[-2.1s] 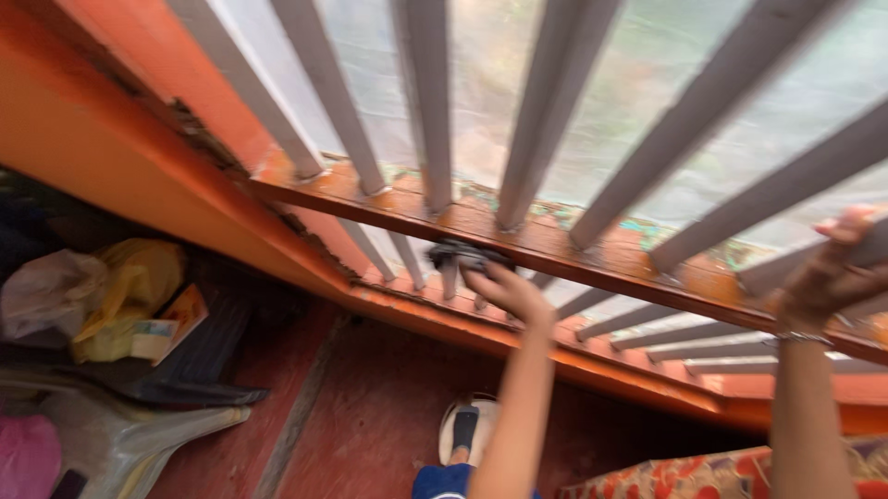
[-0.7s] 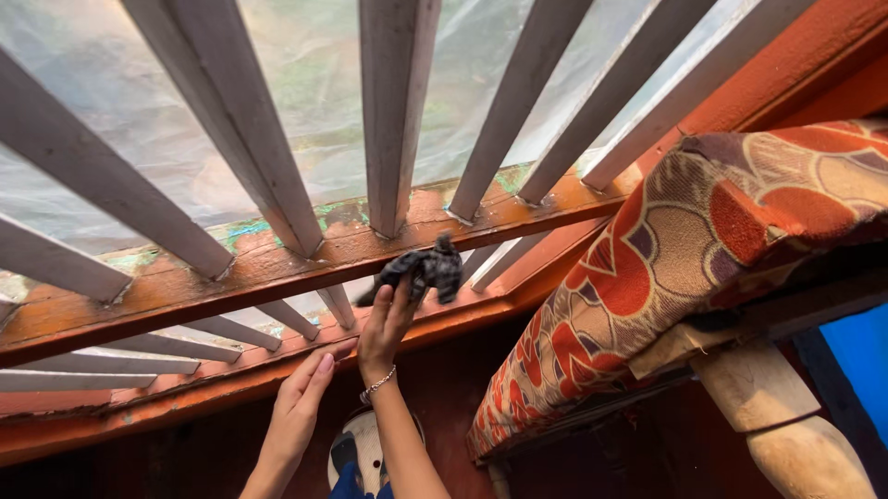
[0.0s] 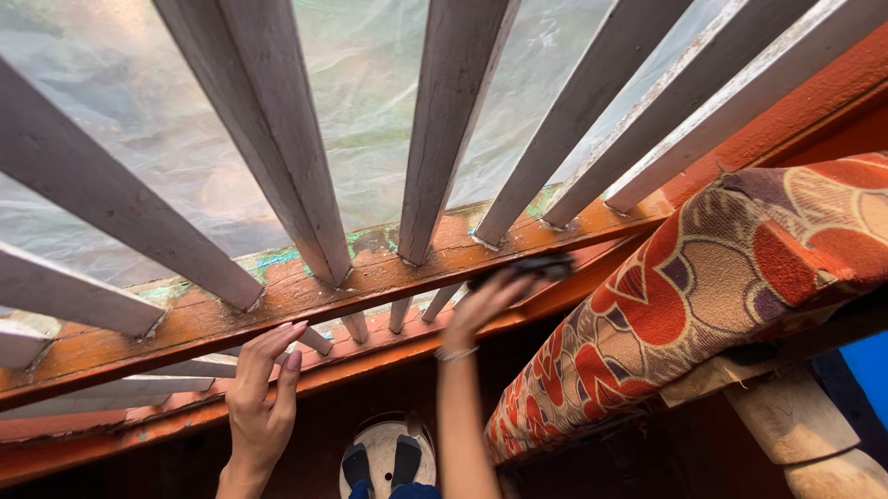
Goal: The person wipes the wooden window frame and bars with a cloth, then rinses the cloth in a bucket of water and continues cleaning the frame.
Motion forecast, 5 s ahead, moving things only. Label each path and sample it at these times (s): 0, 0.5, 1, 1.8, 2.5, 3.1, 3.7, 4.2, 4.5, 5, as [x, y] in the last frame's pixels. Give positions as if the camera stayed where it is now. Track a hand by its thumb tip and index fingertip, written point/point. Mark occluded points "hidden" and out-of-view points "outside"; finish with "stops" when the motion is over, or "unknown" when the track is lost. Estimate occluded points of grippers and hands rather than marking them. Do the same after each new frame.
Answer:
dark checkered cloth: [534, 269] [572, 271] [366, 313] outside outside outside outside outside outside outside
left hand: [297, 354]/[297, 327] [282, 355]/[277, 324] [274, 389]/[248, 353] outside outside outside unknown
right hand: [509, 275]/[534, 276] [543, 269]/[562, 267] [335, 347]/[322, 329] outside outside outside outside outside outside outside

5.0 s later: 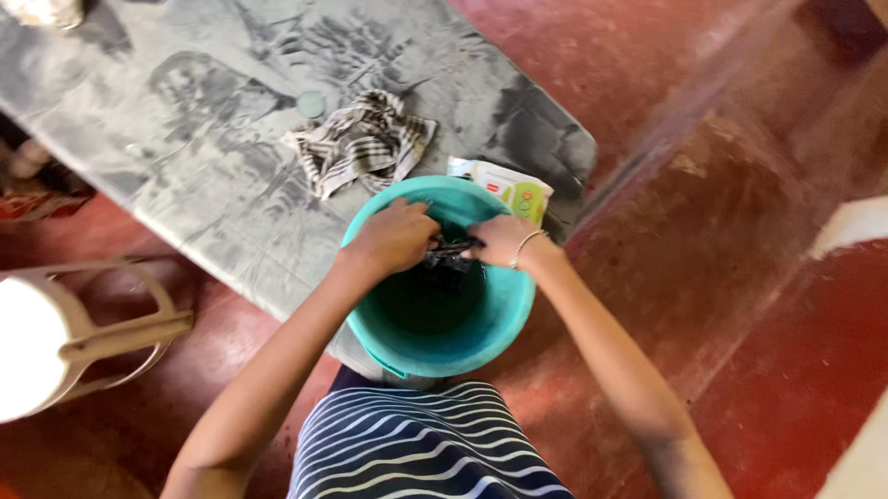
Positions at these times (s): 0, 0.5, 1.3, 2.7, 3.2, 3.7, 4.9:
dark checkered cloth: [450, 254] [433, 243] [460, 233] [438, 264] [435, 259] [432, 253] [439, 250]
left hand: [430, 247]/[432, 241] [437, 247]/[429, 240] [432, 257]/[410, 237] [437, 294]/[435, 240] [421, 269]/[416, 236] [407, 313]/[411, 239] [445, 264]/[440, 238]
right hand: [467, 256]/[474, 243] [425, 258]/[429, 241] [487, 223]/[500, 211] [439, 241]/[429, 264] [424, 274]/[431, 258] [433, 280]/[435, 270] [451, 280]/[455, 277]

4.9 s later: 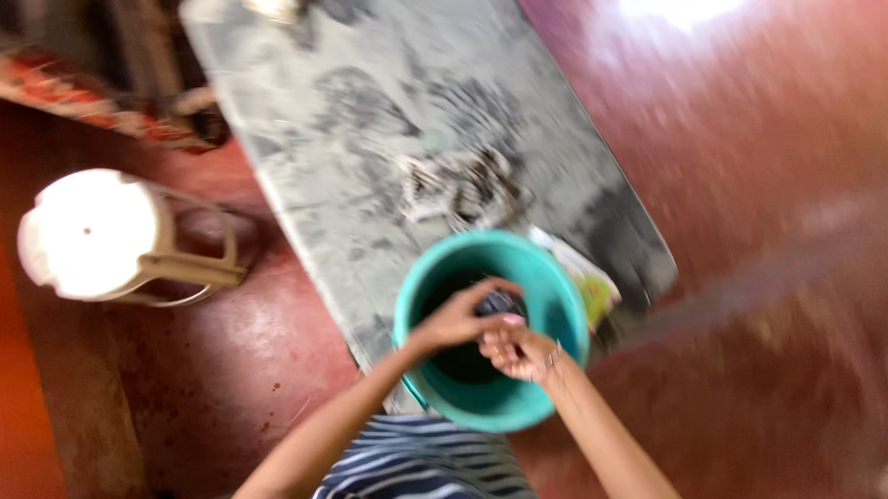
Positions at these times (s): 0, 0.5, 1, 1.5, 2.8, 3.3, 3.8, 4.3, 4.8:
dark checkered cloth: [501, 305] [357, 336] [122, 387] outside hidden hidden hidden hidden hidden
left hand: [507, 321]/[510, 296] [472, 305]/[465, 293] [103, 384]/[120, 327] outside unknown
right hand: [496, 336]/[499, 334] [451, 327]/[457, 329] unknown

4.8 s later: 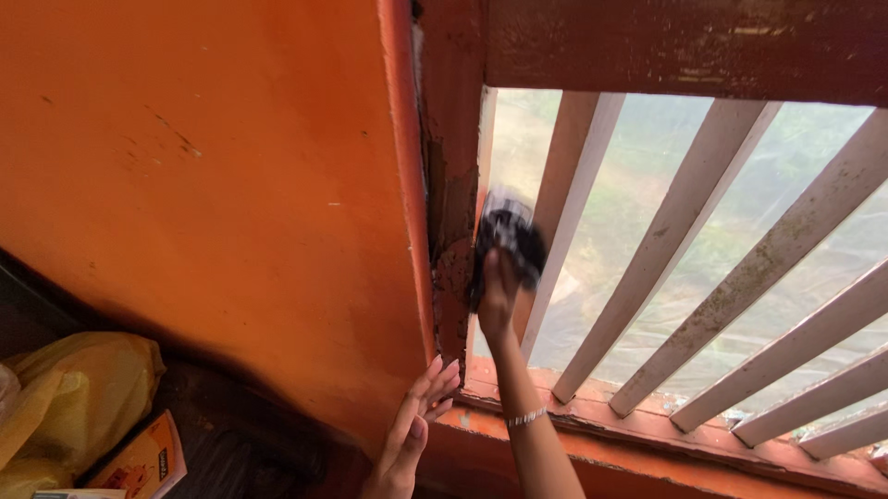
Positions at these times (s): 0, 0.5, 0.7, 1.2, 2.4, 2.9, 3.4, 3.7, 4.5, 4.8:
dark checkered cloth: [511, 245] [485, 328] [491, 330] [527, 297] [520, 239] [670, 164] [629, 176] [695, 182] [751, 247] [793, 227]
left hand: [415, 416]/[435, 361] [429, 420]/[451, 383] [430, 431]/[453, 397] [435, 431]/[455, 395] [472, 420]/[497, 399] [507, 426]/[526, 384] [597, 354]/[582, 291] [644, 152]/[616, 127] [669, 161]/[645, 124] [656, 158]/[642, 142]
right hand: [493, 265]/[492, 245] [481, 336]/[480, 320] [481, 348]/[483, 333] [532, 336]/[541, 294] [540, 244]/[580, 190] [680, 103]/[778, 74] [633, 128]/[675, 99] [698, 150]/[755, 103] [755, 252]/[759, 228] [847, 152]/[859, 126]

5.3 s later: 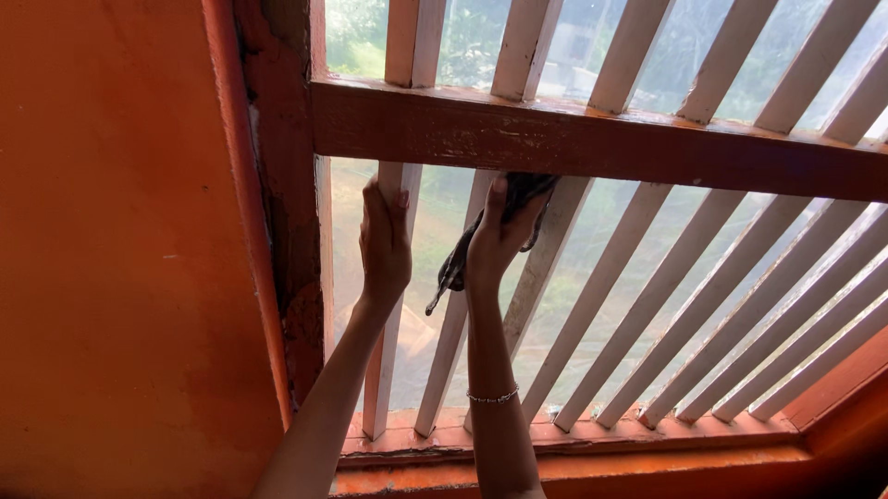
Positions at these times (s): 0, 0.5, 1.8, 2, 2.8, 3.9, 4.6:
dark checkered cloth: [497, 222] [506, 286] [543, 209] [538, 205] [622, 204] [597, 224] [658, 209]
left hand: [397, 191]/[392, 178] [414, 193]/[376, 152] [464, 238]/[438, 227] [463, 235]/[437, 223] [471, 235]/[445, 229] [465, 235]/[440, 224] [459, 236]/[434, 226]
right hand: [497, 185]/[525, 170] [515, 265]/[524, 249] [558, 126]/[580, 115] [549, 147]/[538, 152] [656, 169]/[660, 148] [608, 195]/[613, 205] [694, 168]/[692, 164]

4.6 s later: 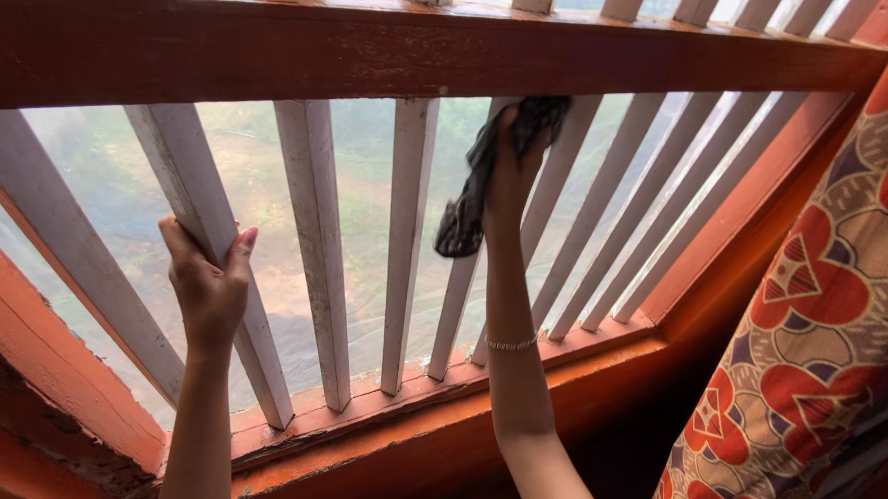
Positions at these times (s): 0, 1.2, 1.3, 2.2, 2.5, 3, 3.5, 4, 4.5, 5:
dark checkered cloth: [493, 159] [495, 165] [492, 164] [627, 148] [563, 129] [560, 149] [607, 231] [637, 152] [644, 158] [621, 160]
left hand: [249, 231]/[206, 225] [247, 237]/[203, 233] [246, 237]/[203, 235] [535, 194]/[494, 150] [505, 179]/[474, 140] [498, 195]/[467, 159] [499, 202]/[474, 161] [497, 206]/[470, 162] [507, 210]/[471, 169] [655, 196]/[655, 159]
right hand: [518, 108]/[524, 100] [491, 126]/[527, 97] [498, 114]/[520, 89] [655, 99]/[643, 114] [603, 71]/[626, 48] [562, 105]/[566, 89] [636, 197]/[642, 183] [704, 83]/[681, 74] [706, 90]/[677, 90] [629, 146]/[613, 151]

